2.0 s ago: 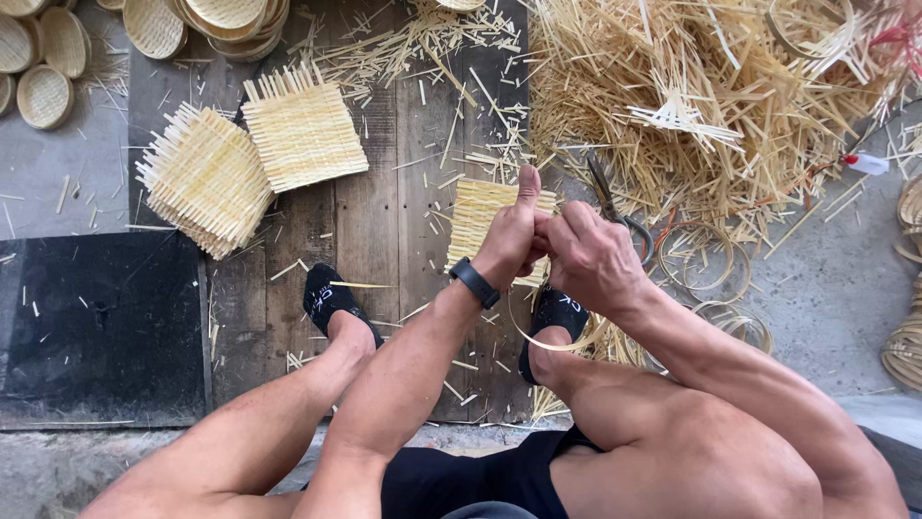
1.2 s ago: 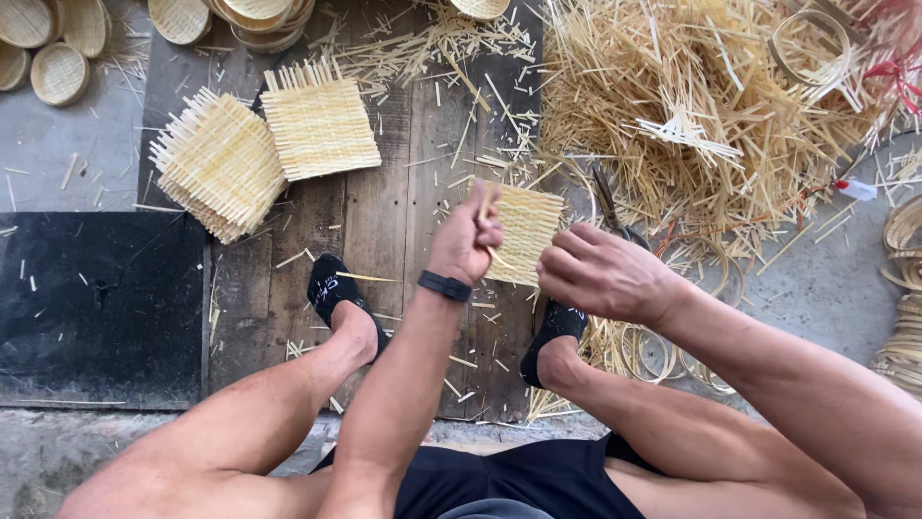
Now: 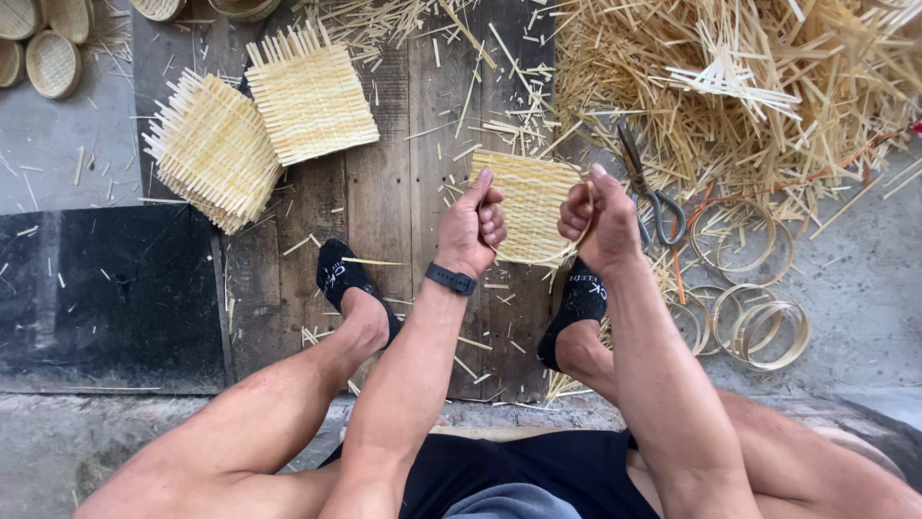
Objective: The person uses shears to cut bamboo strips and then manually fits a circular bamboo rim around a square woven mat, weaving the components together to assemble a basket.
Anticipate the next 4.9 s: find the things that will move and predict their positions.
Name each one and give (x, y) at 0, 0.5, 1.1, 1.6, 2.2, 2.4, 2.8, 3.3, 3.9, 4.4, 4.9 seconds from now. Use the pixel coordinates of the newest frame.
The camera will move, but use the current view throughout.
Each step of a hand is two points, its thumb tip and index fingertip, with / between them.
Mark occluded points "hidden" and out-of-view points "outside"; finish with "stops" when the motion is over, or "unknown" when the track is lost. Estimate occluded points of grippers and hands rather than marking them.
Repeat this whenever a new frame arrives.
thin bamboo rim strip: (539, 261) (513, 210) (513, 211) (515, 218) (513, 224) (513, 226) (521, 221) (516, 214) (513, 216) hidden hidden
square woven bamboo mat: (527, 208) (527, 208) (527, 208) (527, 208) (527, 208) (527, 208) (525, 205) (527, 188) (527, 208) (529, 280) hidden
left hand: (482, 172)/(492, 199) (476, 201)/(470, 195) (478, 205)/(469, 196) (478, 217)/(466, 205) (475, 215)/(468, 209) (491, 193)/(480, 184) (523, 177)/(523, 171) (518, 171)/(518, 170) (514, 180)/(511, 169) (478, 244)/(487, 242) (525, 219)/(515, 179)
right hand: (595, 169)/(590, 198) (552, 212)/(559, 204) (553, 208)/(559, 204) (553, 214)/(560, 206) (552, 220)/(560, 211) (547, 211)/(553, 224) (505, 254)/(503, 270) (550, 188)/(558, 195) (589, 180)/(579, 201) (711, 221)/(721, 221) (625, 253)/(644, 232)

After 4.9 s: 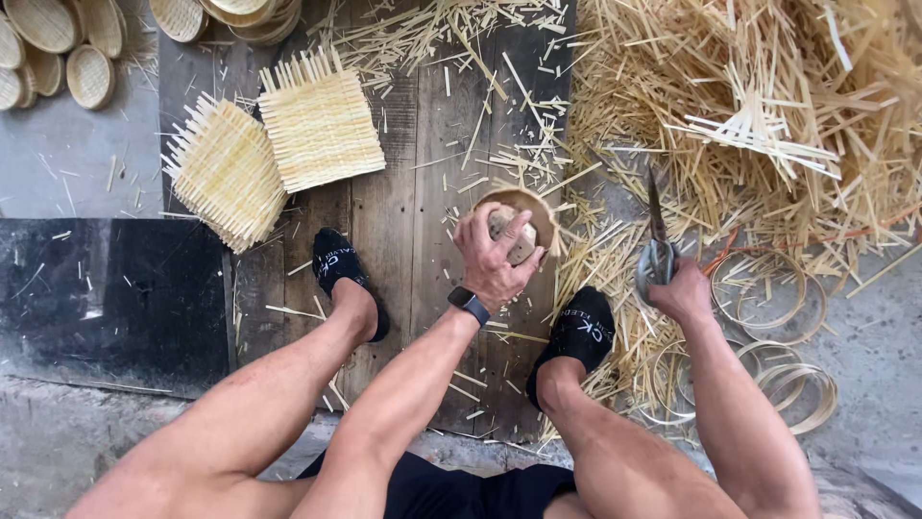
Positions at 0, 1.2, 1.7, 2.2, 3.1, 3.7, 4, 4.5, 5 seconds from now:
square woven bamboo mat: hidden (510, 210) (516, 215) (523, 212) (536, 204) (536, 201) hidden hidden hidden
large metal shears: (658, 239) (589, 247) (601, 247) (609, 247) (612, 249) (601, 243) (605, 245) (604, 240) (601, 238)
round wooden mold with knob: (514, 229) (529, 240) stops
left hand: (537, 255)/(526, 216) (553, 255)/(523, 215) (534, 258)/(526, 211) (524, 261)/(544, 220) (538, 272)/(559, 254) (548, 261)/(534, 216) (538, 262)/(539, 216) (518, 269)/(551, 234) (547, 272)/(552, 249)
right hand: (652, 287)/(674, 266) (599, 275)/(638, 265) (625, 262)/(648, 255) (632, 264)/(649, 256) (632, 261)/(651, 249) (607, 264)/(640, 248) (631, 265)/(650, 257) (621, 263)/(649, 253) (610, 269)/(640, 248)

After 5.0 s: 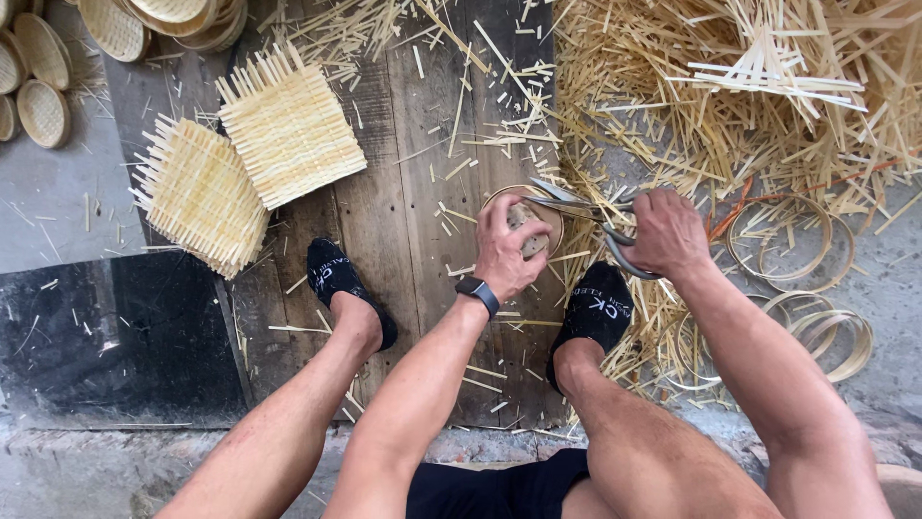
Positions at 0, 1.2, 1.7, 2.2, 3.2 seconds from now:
large metal shears: (595, 212) (652, 192) stops
round wooden mold with knob: (524, 225) (525, 246) (524, 230) (552, 243) (541, 222)
left hand: (543, 254)/(545, 230) (505, 203)/(505, 198) (500, 248)/(503, 240) (525, 218)/(525, 202) (517, 203)/(518, 209)
right hand: (610, 240)/(640, 213) (557, 228)/(559, 227) (559, 236)/(560, 241) (539, 251)/(548, 244) (584, 219)/(544, 222)

